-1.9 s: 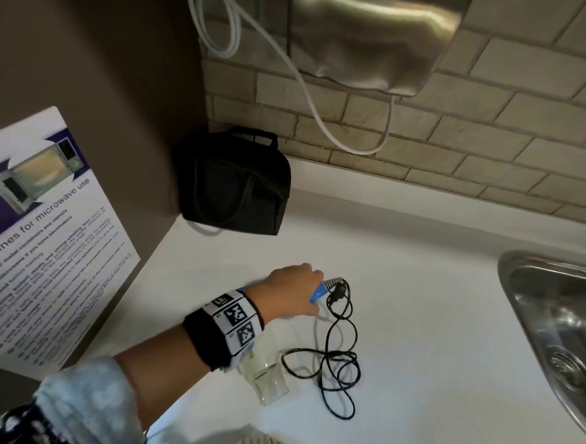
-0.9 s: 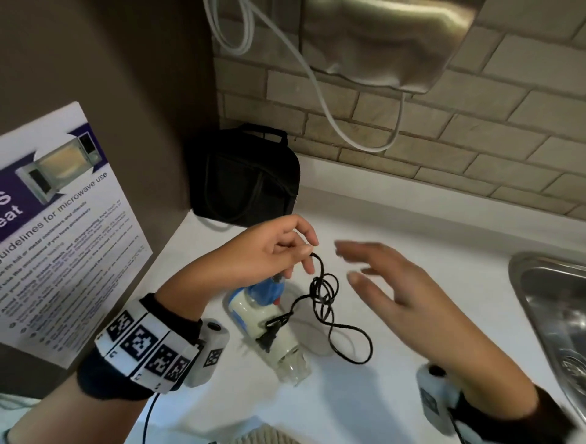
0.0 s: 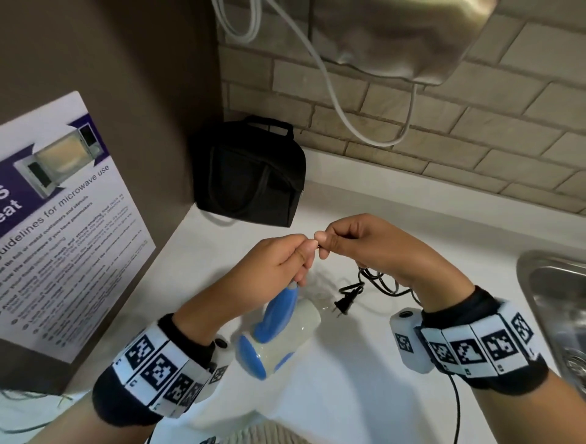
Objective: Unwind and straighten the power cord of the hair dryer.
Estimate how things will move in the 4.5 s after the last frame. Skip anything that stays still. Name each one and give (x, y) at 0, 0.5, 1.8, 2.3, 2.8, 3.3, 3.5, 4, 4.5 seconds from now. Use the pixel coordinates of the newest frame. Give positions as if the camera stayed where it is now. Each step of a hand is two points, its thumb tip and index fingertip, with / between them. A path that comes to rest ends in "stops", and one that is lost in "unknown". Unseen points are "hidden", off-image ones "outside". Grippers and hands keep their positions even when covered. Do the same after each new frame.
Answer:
white and blue hair dryer: (279, 337) (287, 371) (277, 358) stops
black power cord with plug: (371, 279) (326, 287) (317, 289) (311, 282) (305, 285) (303, 252) (301, 259) (290, 288) (296, 306)
left hand: (314, 240)/(309, 268) (263, 253)/(267, 270) (290, 265)/(294, 274) (248, 233)/(261, 248) (254, 246)/(264, 265) (233, 235)/(251, 246) (237, 236)/(254, 245) (234, 241)/(245, 254) (235, 252)/(244, 266)
right hand: (314, 231)/(322, 257) (299, 252)/(306, 273) (311, 247)/(303, 257) (354, 231)/(339, 238) (280, 263)/(270, 259) (311, 244)/(297, 258) (307, 260)/(295, 267) (309, 265)/(286, 246) (279, 251)/(284, 270)

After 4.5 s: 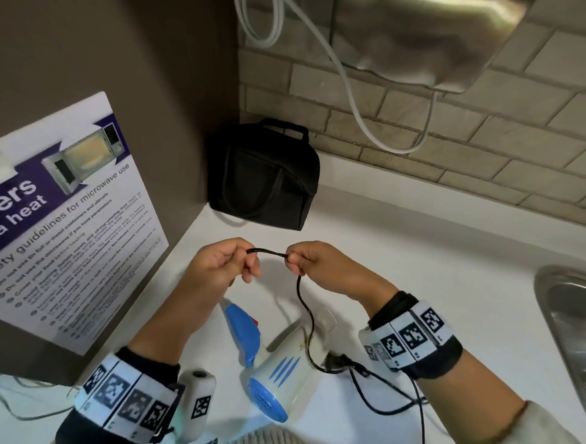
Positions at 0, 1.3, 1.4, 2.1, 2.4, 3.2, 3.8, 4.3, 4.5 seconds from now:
black power cord with plug: (307, 311) (330, 294) (320, 283) (334, 230) (332, 197) (319, 233) (331, 261) (314, 270) (322, 266)
left hand: (247, 254)/(257, 269) (286, 261)/(292, 241) (294, 254)/(293, 258) (230, 173)/(249, 186) (229, 188)/(249, 200) (252, 214)/(260, 242) (325, 265)/(321, 230) (293, 216)/(305, 227) (263, 234)/(280, 236)
right hand: (291, 255)/(295, 275) (300, 249)/(297, 258) (311, 240)/(304, 244) (330, 242)/(328, 254) (343, 207)/(339, 220) (343, 244)/(335, 257) (323, 248)/(318, 262) (327, 280)/(317, 277) (330, 251)/(336, 260)

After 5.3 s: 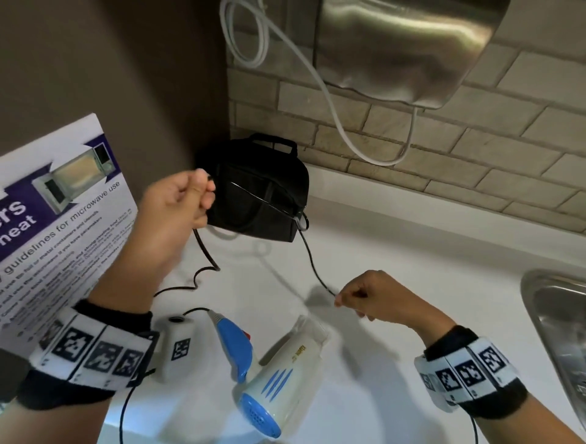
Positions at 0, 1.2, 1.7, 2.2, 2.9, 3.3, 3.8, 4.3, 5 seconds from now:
black power cord with plug: (279, 212) (277, 207) (259, 200) (265, 242) (315, 240) (275, 265) (272, 254) (271, 264) (271, 255)
left hand: (201, 171)/(216, 189) (235, 183)/(254, 210) (171, 147)/(198, 187) (160, 204)/(173, 226) (328, 287)/(332, 284) (278, 236)/(284, 241) (269, 237)/(277, 247) (299, 266)/(275, 268) (308, 252)/(281, 262)
right hand: (343, 298)/(338, 309) (307, 230)/(309, 242) (321, 239)/(316, 249) (345, 200)/(336, 215) (328, 198)/(314, 214) (313, 289)/(299, 286) (345, 261)/(331, 274) (338, 256)/(331, 261) (302, 268)/(304, 251)

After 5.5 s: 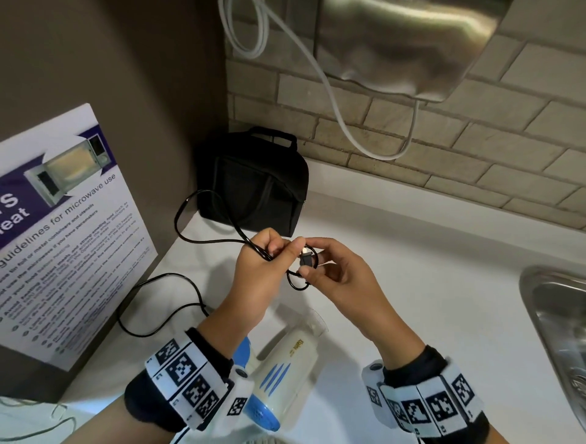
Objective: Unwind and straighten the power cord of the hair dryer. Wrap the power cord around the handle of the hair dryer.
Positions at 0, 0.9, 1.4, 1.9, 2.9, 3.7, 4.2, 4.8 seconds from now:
black power cord with plug: (256, 247) (253, 249) (247, 257) (251, 242) (235, 231) (254, 268) (256, 279) (225, 302)
left hand: (299, 241)/(276, 258) (280, 235)/(290, 235) (273, 242)/(275, 251) (261, 228)/(261, 229) (234, 223)/(236, 223) (247, 282)/(245, 277) (231, 282)/(235, 279) (239, 315)/(215, 316)
right hand: (300, 268)/(302, 241) (303, 272)/(307, 263) (361, 249)/(364, 257) (358, 282)/(358, 272) (360, 271)/(351, 278) (388, 292)/(386, 296) (378, 291)/(372, 283) (276, 323)/(264, 317)

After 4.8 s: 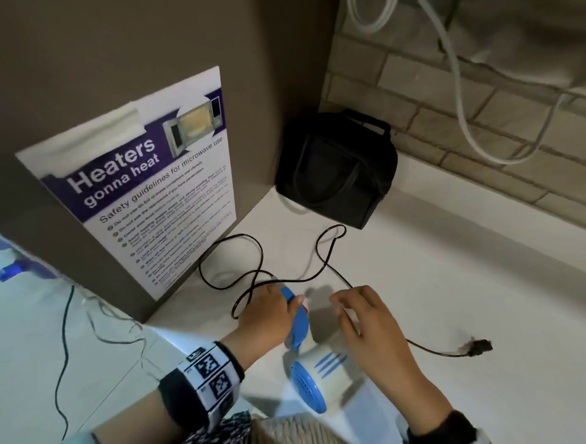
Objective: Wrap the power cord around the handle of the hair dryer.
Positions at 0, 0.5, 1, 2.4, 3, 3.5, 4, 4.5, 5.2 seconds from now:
white and blue hair dryer: (320, 362) (320, 363) (342, 366) (304, 273) (306, 264) (321, 282) (319, 285) (322, 286) (320, 273)
black power cord with plug: (288, 277) (285, 254) (341, 236) (360, 263) (368, 252) (382, 233) (381, 261) (373, 256) (365, 248)
left hand: (300, 293)/(277, 288) (300, 274)/(294, 272) (370, 264)/(383, 281) (334, 167)/(364, 180) (344, 166)/(372, 175) (369, 216)/(394, 224) (366, 188)/(370, 229) (349, 188)/(375, 191) (341, 182)/(355, 183)
right hand: (340, 311)/(328, 302) (334, 297)/(315, 289) (352, 221)/(321, 254) (365, 310)/(349, 301) (408, 282)/(395, 277) (407, 170)/(409, 174) (370, 190)/(355, 207) (377, 209)/(355, 214) (403, 286)/(391, 298)

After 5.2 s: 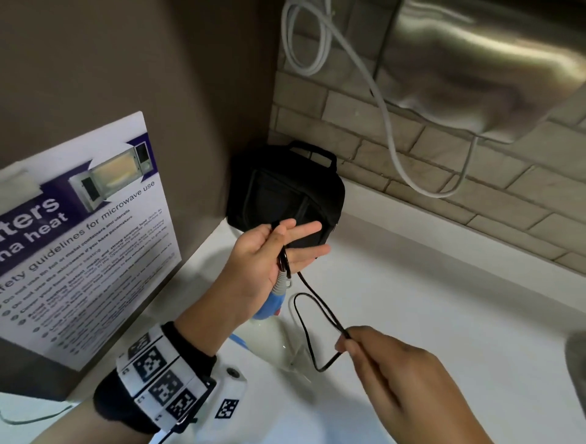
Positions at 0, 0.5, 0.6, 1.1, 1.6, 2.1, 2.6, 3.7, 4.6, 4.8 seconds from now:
white and blue hair dryer: (266, 330) (264, 332) (263, 333) (263, 333) (263, 333) (275, 344) (279, 353) (276, 365) (272, 362) (273, 358)
black power cord with plug: (311, 298) (303, 298) (305, 297) (303, 299) (301, 297) (310, 273) (305, 273) (307, 285) (321, 287) (316, 273)
left hand: (285, 226)/(300, 226) (289, 243)/(303, 235) (286, 232)/(307, 229) (283, 222)/(306, 225) (285, 230)/(301, 221) (307, 235)/(330, 245) (308, 249)/(325, 265) (311, 258)/(322, 278) (297, 253)/(296, 278) (290, 255)/(292, 279)
right hand: (347, 344)/(338, 353) (348, 357)/(319, 327) (345, 349)/(318, 329) (329, 371)/(317, 366) outside/(333, 390) (338, 235)/(333, 245) (305, 260)/(300, 272) (327, 228)/(328, 236) (320, 242)/(329, 269) (325, 231)/(334, 255)

